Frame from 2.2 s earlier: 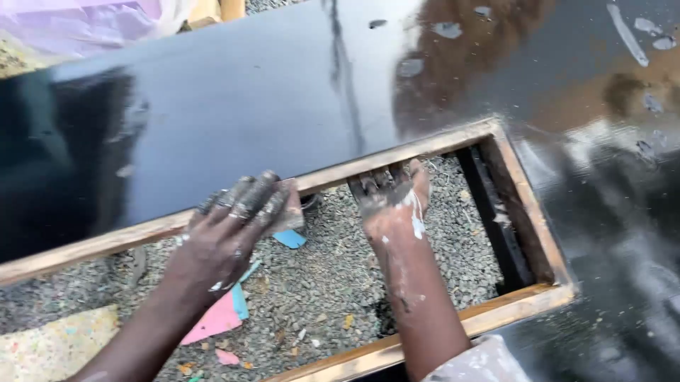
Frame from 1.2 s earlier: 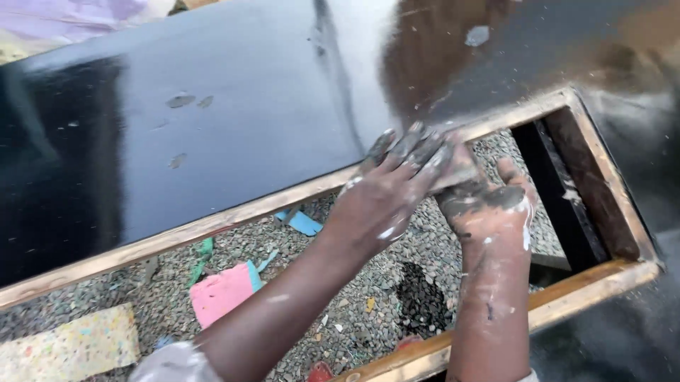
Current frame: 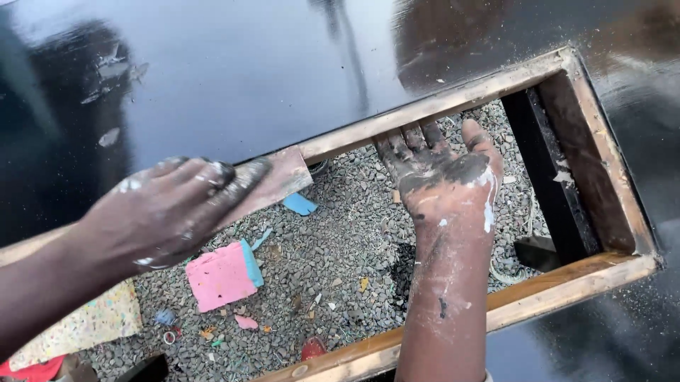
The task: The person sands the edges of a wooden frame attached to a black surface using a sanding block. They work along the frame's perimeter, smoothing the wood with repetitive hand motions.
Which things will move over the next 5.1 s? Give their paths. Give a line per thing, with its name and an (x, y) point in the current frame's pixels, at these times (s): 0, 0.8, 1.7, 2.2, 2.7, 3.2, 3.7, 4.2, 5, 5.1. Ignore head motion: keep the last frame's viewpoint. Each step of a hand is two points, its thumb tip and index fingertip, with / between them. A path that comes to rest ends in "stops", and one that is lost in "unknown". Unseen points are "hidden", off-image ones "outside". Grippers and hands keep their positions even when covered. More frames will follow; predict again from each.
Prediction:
reddish-brown sanding block: (266, 186) (350, 157) (424, 140) (427, 137) (347, 168) (384, 165) (320, 199) (361, 176) (356, 175) (379, 165)
left hand: (219, 214)/(258, 167) (320, 171)/(354, 135) (368, 162)/(436, 108) (390, 146)/(438, 102) (318, 173)/(344, 141) (400, 242)/(390, 128) (291, 208)/(335, 173) (339, 187)/(376, 156) (318, 185)/(369, 146) (367, 202)/(393, 133)
right hand: (464, 125)/(434, 126) (446, 128)/(429, 127) (491, 126)/(447, 112) (483, 120)/(439, 76) (481, 113)/(446, 112) (429, 117)/(430, 123) (462, 121)/(420, 125) (482, 112)/(430, 110) (493, 122)/(453, 119) (491, 117)/(451, 118)

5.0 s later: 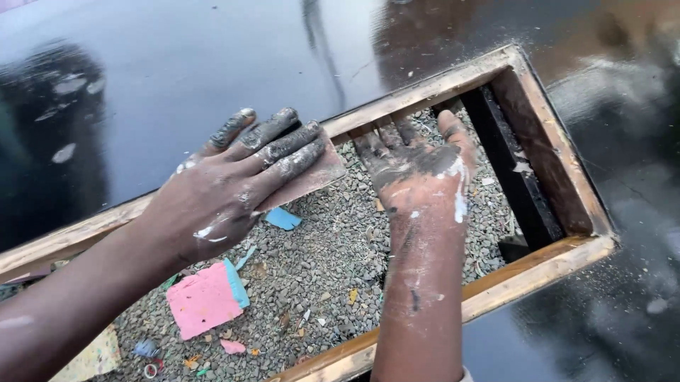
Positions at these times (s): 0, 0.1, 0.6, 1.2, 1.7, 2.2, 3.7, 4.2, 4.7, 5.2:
reddish-brown sanding block: (306, 173) (328, 162) (384, 140) (308, 167) (308, 183) (322, 156) (498, 58) (416, 108) (516, 248) (604, 224)
left hand: (268, 186)/(316, 143) (319, 199)/(340, 130) (365, 165)/(401, 116) (279, 189)/(325, 137) (283, 207)/(316, 179) (271, 190)/(339, 134) (473, 66)/(514, 33) (425, 112)/(407, 133) (579, 275)/(417, 170) (613, 222)/(556, 188)
right hand: (440, 116)/(404, 116) (437, 111)/(401, 115) (432, 119)/(391, 91) (438, 119)/(404, 112) (435, 118)/(399, 109) (437, 103)/(392, 95) (510, 55)/(472, 34) (483, 59)/(468, 88) outside outside/(646, 54)

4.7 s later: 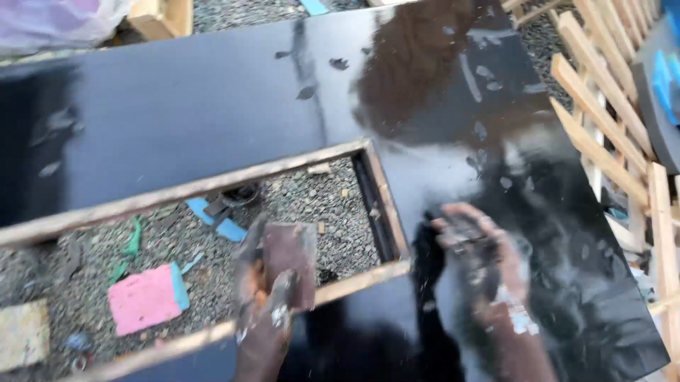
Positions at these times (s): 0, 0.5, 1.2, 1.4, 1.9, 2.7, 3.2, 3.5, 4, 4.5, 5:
reddish-brown sanding block: (289, 263) (382, 259) (390, 209) (374, 184) (381, 190) (371, 177) (372, 154) (372, 168) (378, 198) (369, 147) (380, 194)
left hand: (289, 274)/(262, 219) (384, 258)/(359, 236) (396, 199)/(374, 192) (383, 170)/(350, 166) (384, 173)/(382, 188) (381, 166)/(355, 169) (380, 149)/(359, 145) (384, 163)/(359, 165) (372, 168)/(353, 173) (374, 143)/(361, 149) (386, 183)/(367, 188)
right hand: (486, 226)/(454, 210) (440, 184)/(407, 169) (429, 98)/(368, 114) (428, 97)/(363, 117) (427, 98)/(361, 116) (447, 98)/(383, 109) (429, 95)/(372, 111) (434, 95)/(369, 109) (435, 97)/(371, 109) (429, 98)/(369, 109) (436, 106)/(373, 117)

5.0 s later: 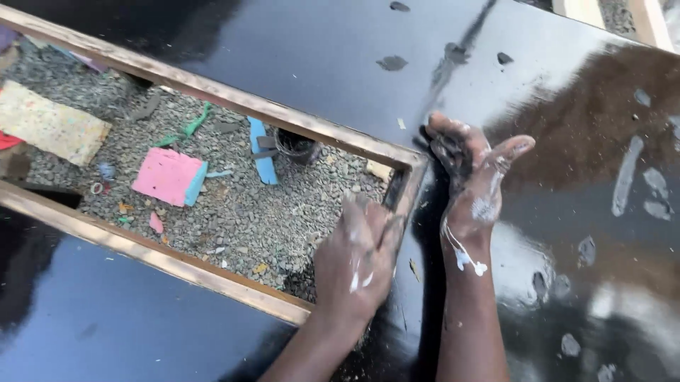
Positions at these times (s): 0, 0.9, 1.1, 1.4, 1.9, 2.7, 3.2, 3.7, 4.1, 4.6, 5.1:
reddish-brown sanding block: (377, 226) (380, 214) (400, 173) (401, 166) (404, 172) (388, 172) (408, 152) (413, 147) (405, 170) (402, 183) (408, 161)
left hand: (394, 218)/(370, 209) (397, 202)/(365, 200) (418, 172)/(378, 155) (416, 170)/(391, 156) (430, 171)/(395, 165) (398, 166)/(376, 147) (418, 162)/(416, 153) (418, 159)/(420, 159) (413, 182)/(413, 182) (415, 193)/(407, 182) (422, 167)/(415, 176)
right hand: (528, 156)/(432, 123) (537, 142)/(434, 113) (537, 141)/(438, 113) (535, 144)/(435, 114) (526, 146)/(432, 116) (516, 148)/(422, 120) (525, 146)/(429, 116) (537, 141)/(436, 114) (552, 139)/(442, 110) (535, 128)/(435, 102) (539, 137)/(441, 111)

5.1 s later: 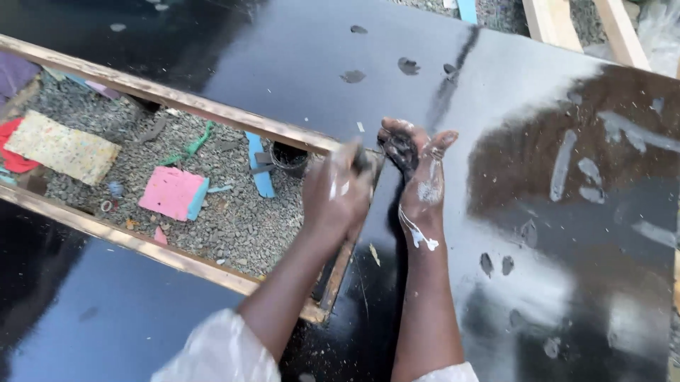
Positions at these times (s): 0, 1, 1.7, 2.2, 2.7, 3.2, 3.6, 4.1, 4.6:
reddish-brown sanding block: (362, 162) (365, 160) (365, 167) (337, 228) (368, 166) (337, 247) (330, 277) (356, 208) (333, 233)
left hand: (375, 167)/(371, 176) (380, 165)/(372, 168) (370, 162)/(370, 170) (345, 230)/(340, 229) (367, 176)/(365, 147) (335, 258)/(341, 227) (328, 289)/(332, 256) (353, 215)/(358, 209) (345, 238)/(341, 241)
right hand: (459, 134)/(388, 117) (456, 131)/(384, 117) (452, 132)/(385, 121) (439, 135)/(375, 122) (436, 140)/(376, 127) (437, 135)/(379, 123) (433, 142)/(375, 128) (423, 134)/(377, 122) (421, 147)/(374, 125)

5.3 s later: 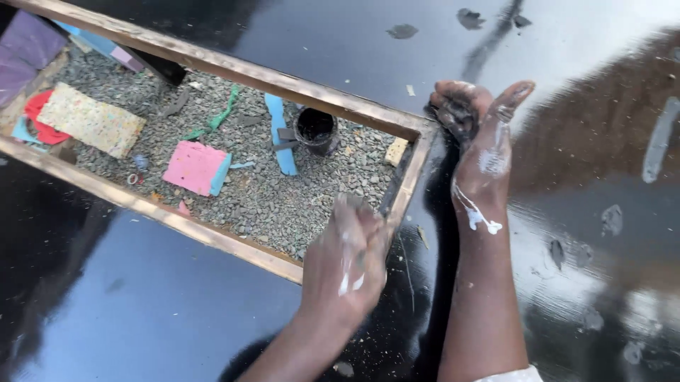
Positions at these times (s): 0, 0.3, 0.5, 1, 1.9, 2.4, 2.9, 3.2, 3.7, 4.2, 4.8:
reddish-brown sanding block: (368, 228) (363, 236) (410, 138) (403, 151) (388, 177) (394, 138) (370, 150) (365, 128) (382, 84) (420, 123) (437, 123)
left hand: (377, 226)/(369, 221) (377, 243)/(342, 208) (418, 139)/(399, 127) (412, 144)/(386, 120) (418, 165)/(390, 174) (409, 124)/(395, 122) (380, 138)/(372, 159) (377, 127)/(352, 136) (363, 110)/(397, 97) (393, 119)/(418, 121) (422, 137)/(429, 125)
right hand: (530, 105)/(436, 87) (531, 95)/(446, 77) (539, 80)/(435, 76) (547, 88)/(447, 79) (550, 100)/(446, 97) (524, 84)/(465, 79) (435, 126)/(437, 120) (435, 110)/(440, 113) (470, 117)/(451, 119) (476, 125)/(468, 101) (470, 131)/(466, 110)

